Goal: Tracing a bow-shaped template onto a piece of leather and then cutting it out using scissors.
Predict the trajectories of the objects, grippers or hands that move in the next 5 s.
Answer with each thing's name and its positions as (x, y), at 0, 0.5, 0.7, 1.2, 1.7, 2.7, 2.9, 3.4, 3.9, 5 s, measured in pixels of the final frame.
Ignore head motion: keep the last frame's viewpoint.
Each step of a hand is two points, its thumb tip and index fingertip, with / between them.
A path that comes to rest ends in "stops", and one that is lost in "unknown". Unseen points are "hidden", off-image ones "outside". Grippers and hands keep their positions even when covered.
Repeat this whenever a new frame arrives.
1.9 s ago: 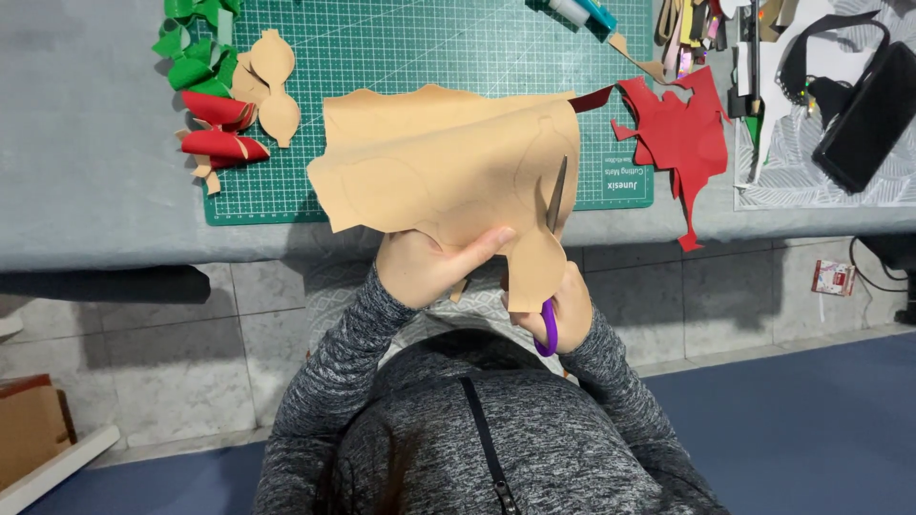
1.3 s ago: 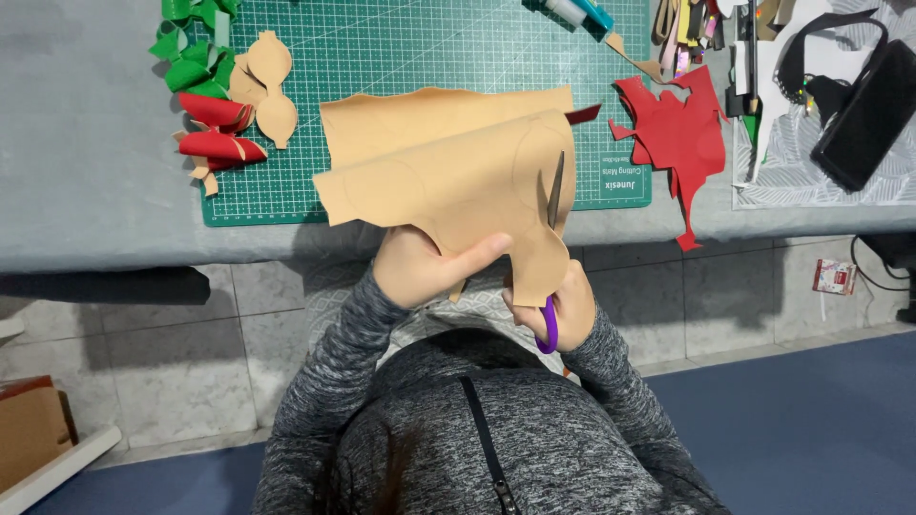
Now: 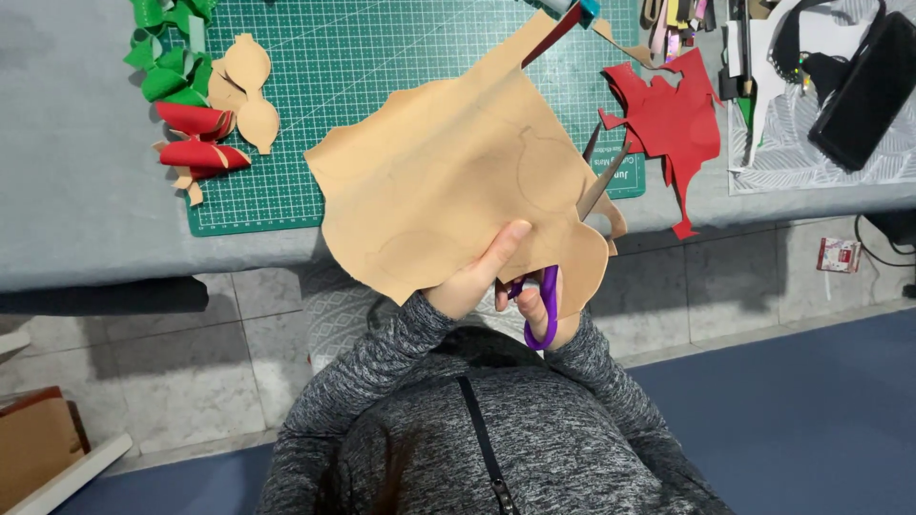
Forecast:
purple-handled scissors: (575, 232) (577, 235) (576, 233) (576, 231) (574, 233) (568, 239) (569, 239) (572, 244) (577, 244) (584, 250)
tan leather sheet with red reverse and traced outlines: (461, 172) (460, 176) (458, 176) (452, 177) (453, 175) (447, 173) (446, 173) (440, 173) (446, 176) (449, 183)
left hand: (519, 232)/(533, 240) (519, 233)/(533, 251) (515, 230)/(531, 243) (511, 232)/(528, 236) (505, 238)/(512, 219) (495, 239)/(497, 224) (494, 239)/(490, 203) (486, 238)/(484, 195) (485, 246)/(480, 195) (479, 254)/(476, 190)
right hand: (526, 298)/(509, 270) (531, 303)/(513, 251) (534, 304)/(522, 270) (540, 306)/(522, 254) (525, 290)/(517, 260) (534, 294)/(536, 275) (535, 293)/(541, 272) (539, 303)/(538, 263) (545, 306)/(551, 278) (558, 309)/(578, 296)

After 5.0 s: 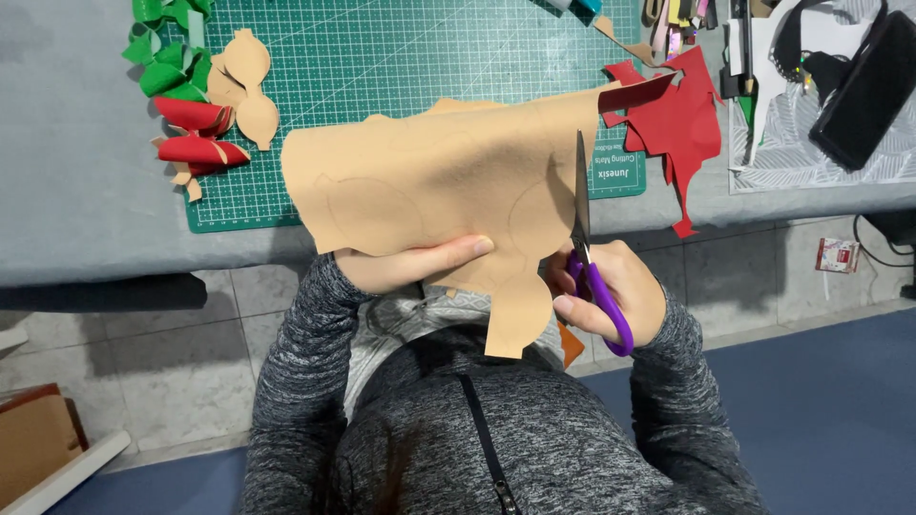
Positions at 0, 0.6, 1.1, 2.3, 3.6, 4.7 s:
purple-handled scissors: (582, 246) (583, 249) (586, 247) (588, 249) (565, 236) (577, 234)
tan leather sheet with red reverse and traced outlines: (447, 179) (444, 181) (447, 182) (452, 182) (466, 184) (477, 166)
left hand: (476, 250)/(473, 186) (471, 251)/(464, 172) (471, 254)/(461, 162) (471, 257)/(465, 166) (486, 272)/(482, 203) (480, 234)/(465, 174)
right hand: (556, 306)/(576, 293) (562, 309)/(582, 294) (571, 309)/(588, 286) (580, 307)/(601, 289) (529, 306)/(506, 257) (546, 297)/(552, 285)

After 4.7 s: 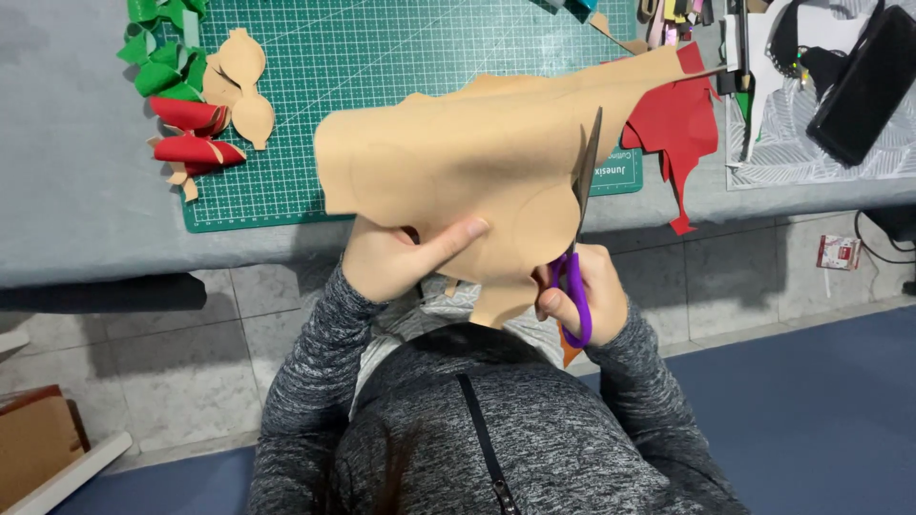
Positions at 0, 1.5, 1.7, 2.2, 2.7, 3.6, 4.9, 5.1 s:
purple-handled scissors: (575, 233) (570, 237) (572, 237) (556, 221) (509, 222) (553, 261) (481, 210) (480, 207)
tan leather sheet with red reverse and traced outlines: (475, 164) (457, 139) (454, 137) (477, 132) (476, 91) (479, 58) (527, 67) (523, 68)
left hand: (478, 233)/(463, 173) (444, 198)/(452, 143) (444, 194)/(454, 132) (444, 155)/(482, 152) (491, 191)/(491, 189) (448, 119)/(456, 104) (463, 119)/(466, 118) (458, 108)/(452, 103)
right hand: (545, 296)/(550, 284) (582, 316)/(591, 283) (576, 313)/(592, 284) (547, 294)/(539, 285) (477, 275)/(482, 269) (581, 328)/(565, 319) (486, 273)/(457, 255) (480, 263)/(459, 251)

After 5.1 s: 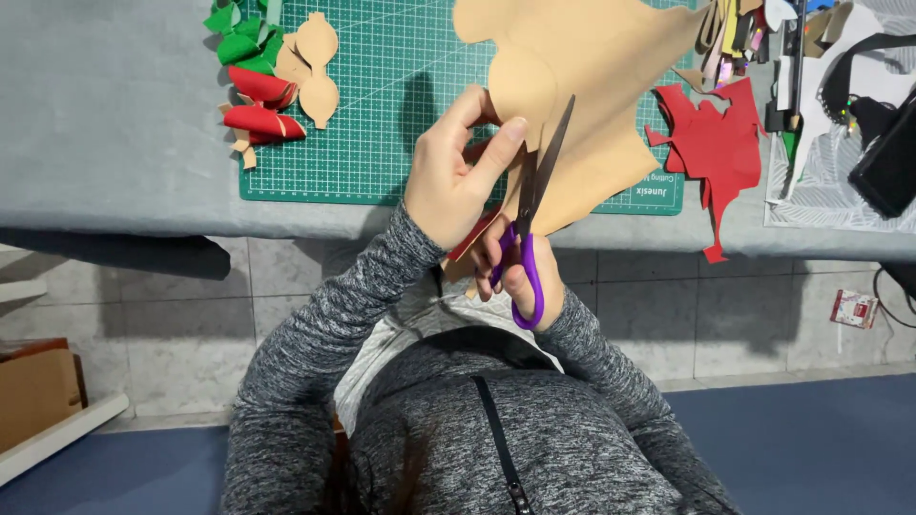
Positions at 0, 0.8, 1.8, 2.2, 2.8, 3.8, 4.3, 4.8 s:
purple-handled scissors: (524, 220) (535, 218) (553, 212) (561, 211) (557, 225) (591, 252) (574, 218) (568, 217)
tan leather sheet with red reverse and traced outlines: (590, 93) (625, 83) (604, 61) (576, 55) (568, 77) (547, 60) (645, 96) (615, 71)
left hand: (520, 123)/(513, 117) (521, 137)/(538, 110) (535, 145)/(543, 126) (544, 158)/(551, 133) (550, 178)/(551, 163) (526, 135)/(538, 117) (544, 155)/(560, 130) (538, 154)/(553, 127)
right hand: (521, 276)/(494, 260) (530, 285)/(504, 266) (530, 276)/(534, 251) (548, 287)/(529, 262) (544, 288)/(496, 254) (618, 323)/(581, 309) (584, 294)/(561, 269) (555, 291)/(565, 266)

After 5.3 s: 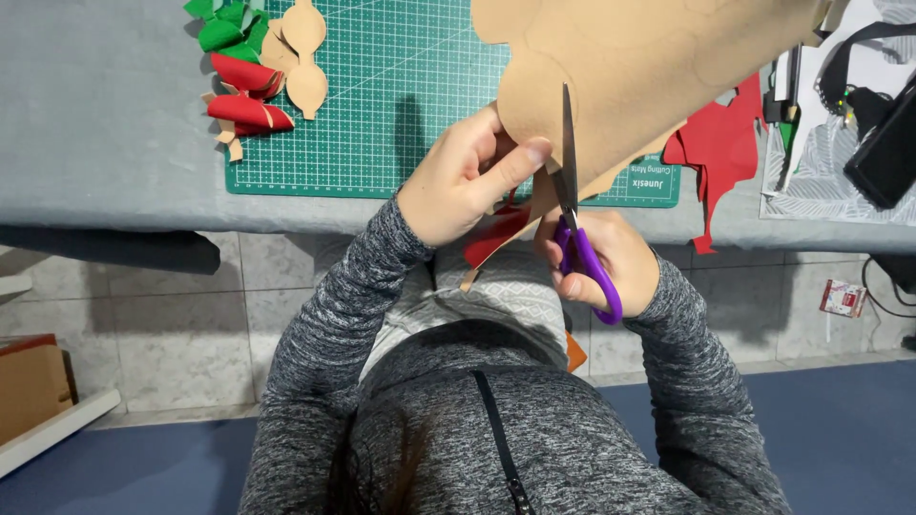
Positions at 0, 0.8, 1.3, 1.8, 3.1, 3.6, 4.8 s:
purple-handled scissors: (570, 215) (571, 217) (573, 217) (568, 213) (550, 228) (546, 226) (562, 221)
tan leather sheet with red reverse and traced outlines: (630, 72) (630, 73) (633, 73) (611, 62) (590, 65) (583, 64) (619, 83)
left hand: (539, 152)/(553, 125) (540, 158)/(556, 130) (540, 157)/(558, 134) (542, 138)/(553, 94) (534, 164)/(543, 118) (532, 147)/(548, 108) (540, 152)/(556, 118)
right hand: (557, 289)/(563, 263) (551, 292)/(571, 266) (547, 289)/(568, 264) (538, 283)/(557, 262) (537, 298)/(514, 277) (532, 295)/(514, 276) (558, 303)/(520, 267)

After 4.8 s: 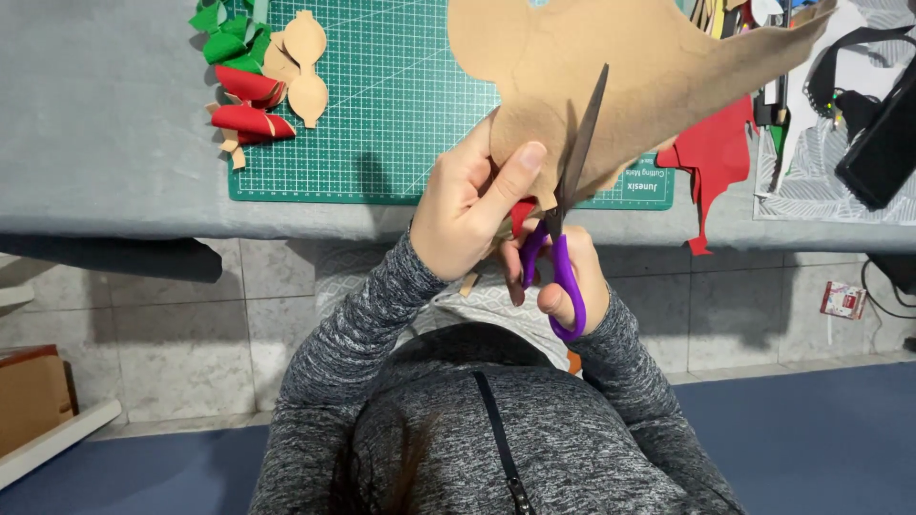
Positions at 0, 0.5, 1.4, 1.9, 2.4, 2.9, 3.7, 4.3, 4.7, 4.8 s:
tan leather sheet with red reverse and traced outlines: (608, 86) (608, 89) (608, 102) (603, 115) (601, 121) (593, 125) (586, 136) (585, 140) stops
left hand: (533, 154)/(548, 121) (534, 159)/(550, 131) (534, 170)/(552, 139) (535, 166)/(547, 147) (531, 167)/(541, 154) (534, 165)/(525, 171) (537, 167)/(519, 178) (535, 163)/(518, 176) (537, 170)/(525, 180) (538, 170)/(528, 179)
right hand: (552, 301)/(515, 268) (555, 306)/(526, 281) (551, 309)/(539, 288) (539, 308)/(525, 284) (540, 310)/(535, 289) (530, 306)/(537, 283) (536, 298)/(549, 279) (538, 299)/(555, 279) (546, 293)/(554, 270) (547, 294)/(559, 269)

